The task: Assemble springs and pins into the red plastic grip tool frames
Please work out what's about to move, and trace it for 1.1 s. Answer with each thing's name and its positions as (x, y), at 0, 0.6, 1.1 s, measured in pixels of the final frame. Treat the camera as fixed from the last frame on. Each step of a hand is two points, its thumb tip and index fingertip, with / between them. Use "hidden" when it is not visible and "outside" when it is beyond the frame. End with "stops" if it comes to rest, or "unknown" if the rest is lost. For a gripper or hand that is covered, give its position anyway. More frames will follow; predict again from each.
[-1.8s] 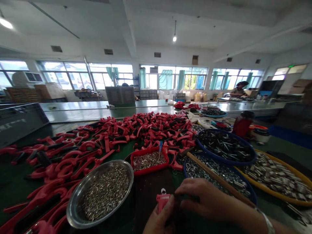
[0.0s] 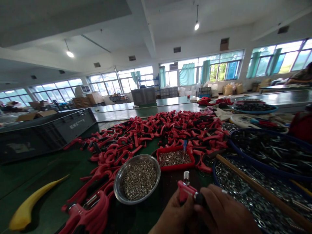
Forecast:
left hand: (191, 197)/(195, 197) (190, 185)/(190, 190) (196, 191)/(194, 191)
right hand: (198, 201)/(198, 200) (195, 184)/(198, 200) (197, 187)/(199, 205)

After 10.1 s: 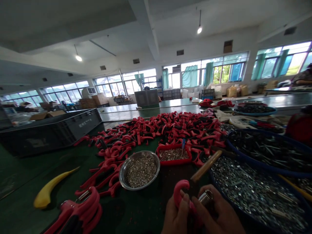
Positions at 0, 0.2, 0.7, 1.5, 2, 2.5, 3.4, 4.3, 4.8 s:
red grip handle with black adjustment knob: (197, 221) (194, 221) (190, 217) (186, 222) (190, 220) (182, 205) (181, 192) stops
red grip handle with curved hook: (182, 189) (182, 189) (187, 190) (185, 198) (184, 190) (180, 178) (182, 175) stops
metal coil spring: (205, 197) (198, 196) (197, 199) (194, 205) (188, 196) (184, 187) (186, 183) stops
left hand: (183, 193)/(187, 191) (187, 193)/(186, 188) (182, 185)/(189, 196) (179, 196)/(183, 197) (178, 184)/(180, 186) (197, 220)/(173, 176) (170, 156)/(168, 154) (173, 154)/(172, 157) (182, 177)/(177, 177)
right hand: (196, 197)/(199, 199) (193, 200)/(190, 199) (192, 201)/(186, 198) (188, 210)/(184, 210) (180, 194)/(176, 198) (184, 185)/(179, 187) (175, 154)/(175, 152) (176, 151)/(177, 150) (190, 168)/(188, 170)

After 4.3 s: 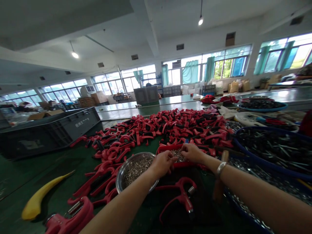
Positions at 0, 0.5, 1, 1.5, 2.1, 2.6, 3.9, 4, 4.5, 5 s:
red grip handle with curved hook: (186, 180) (187, 180) (189, 180) (185, 179) (186, 180) (190, 181) (183, 178) (186, 181) (197, 198) (195, 198)
metal coil spring: (192, 190) (192, 190) (191, 188) (192, 188) (191, 188) (192, 189) (189, 186) (191, 190) (189, 184) (187, 183)
wooden-handled hammer: (221, 174) (221, 174) (221, 174) (221, 174) (221, 174) (250, 189) (253, 180) stops
left hand: (176, 156)/(175, 159) (187, 185)/(181, 184) (188, 189)/(184, 186) (201, 225)/(186, 186) (197, 223)/(185, 188) (204, 228)/(188, 176) (176, 205)/(180, 187) (176, 205)/(183, 189) (182, 191)/(184, 194) (172, 188)/(174, 179)
right hand: (179, 152)/(180, 151) (197, 174)/(193, 176) (201, 181)/(196, 184) (198, 183)/(193, 185) (207, 194)/(195, 188) (239, 178)/(242, 161) (267, 190)/(248, 173) (250, 188)/(231, 170) (191, 178)/(190, 183) (188, 177)/(189, 182)

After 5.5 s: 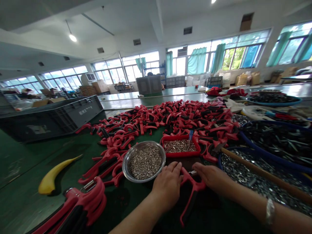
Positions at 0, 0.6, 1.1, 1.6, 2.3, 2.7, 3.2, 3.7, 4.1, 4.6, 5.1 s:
red grip handle with black adjustment knob: (192, 190) (188, 187) (187, 183) (190, 191) (190, 191) (190, 191) (188, 187) (187, 185) (189, 186) (187, 190) (187, 190)
red grip handle with curved hook: (201, 186) (199, 196) (199, 192) (200, 189) (200, 189) (200, 189) (199, 188) (199, 189) (199, 187) (196, 189) (196, 189)
metal coil spring: (193, 173) (194, 181) (193, 177) (193, 176) (193, 176) (193, 176) (192, 175) stops
small blue screwdriver: (191, 137) (191, 137) (191, 137) (191, 137) (191, 135) (208, 150) (207, 167) (204, 174) (211, 167) (193, 135) (185, 137)
left hand: (181, 176)/(180, 164) (197, 204)/(183, 168) (198, 202)/(180, 167) (151, 168)/(150, 164) (147, 162)/(146, 164) (149, 166)/(150, 166) (175, 177)/(176, 179) (175, 180)/(177, 183) (176, 180)/(178, 182) (156, 156)/(154, 160) (148, 154)/(145, 156)
right hand: (194, 168)/(191, 172) (198, 175)/(195, 177) (199, 167)/(195, 163) (197, 143)/(195, 140) (187, 138)/(189, 133) (201, 150)/(202, 151) (201, 169)/(202, 168) (199, 168)/(198, 172) (204, 166)/(207, 165) (188, 135)/(195, 126) unknown

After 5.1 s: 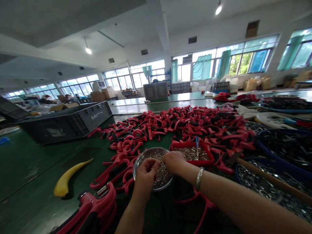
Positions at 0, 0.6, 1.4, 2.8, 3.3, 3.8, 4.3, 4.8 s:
red grip handle with black adjustment knob: (205, 208) (205, 200) (206, 199) (205, 202) (203, 200) (209, 213) (212, 213) (214, 213)
red grip handle with curved hook: (213, 205) (216, 200) (216, 201) (189, 199) (188, 198) (217, 188) (222, 188) (223, 189)
metal coil spring: (207, 185) (207, 185) (207, 185) (206, 187) (204, 186) (210, 188) (214, 187) (215, 188)
left hand: (161, 161)/(158, 163) (189, 188)/(192, 190) (190, 191)/(194, 193) (191, 179)/(189, 179) (191, 183)/(189, 183) (200, 190)/(203, 190) (200, 190)/(204, 190) (200, 190)/(202, 192)

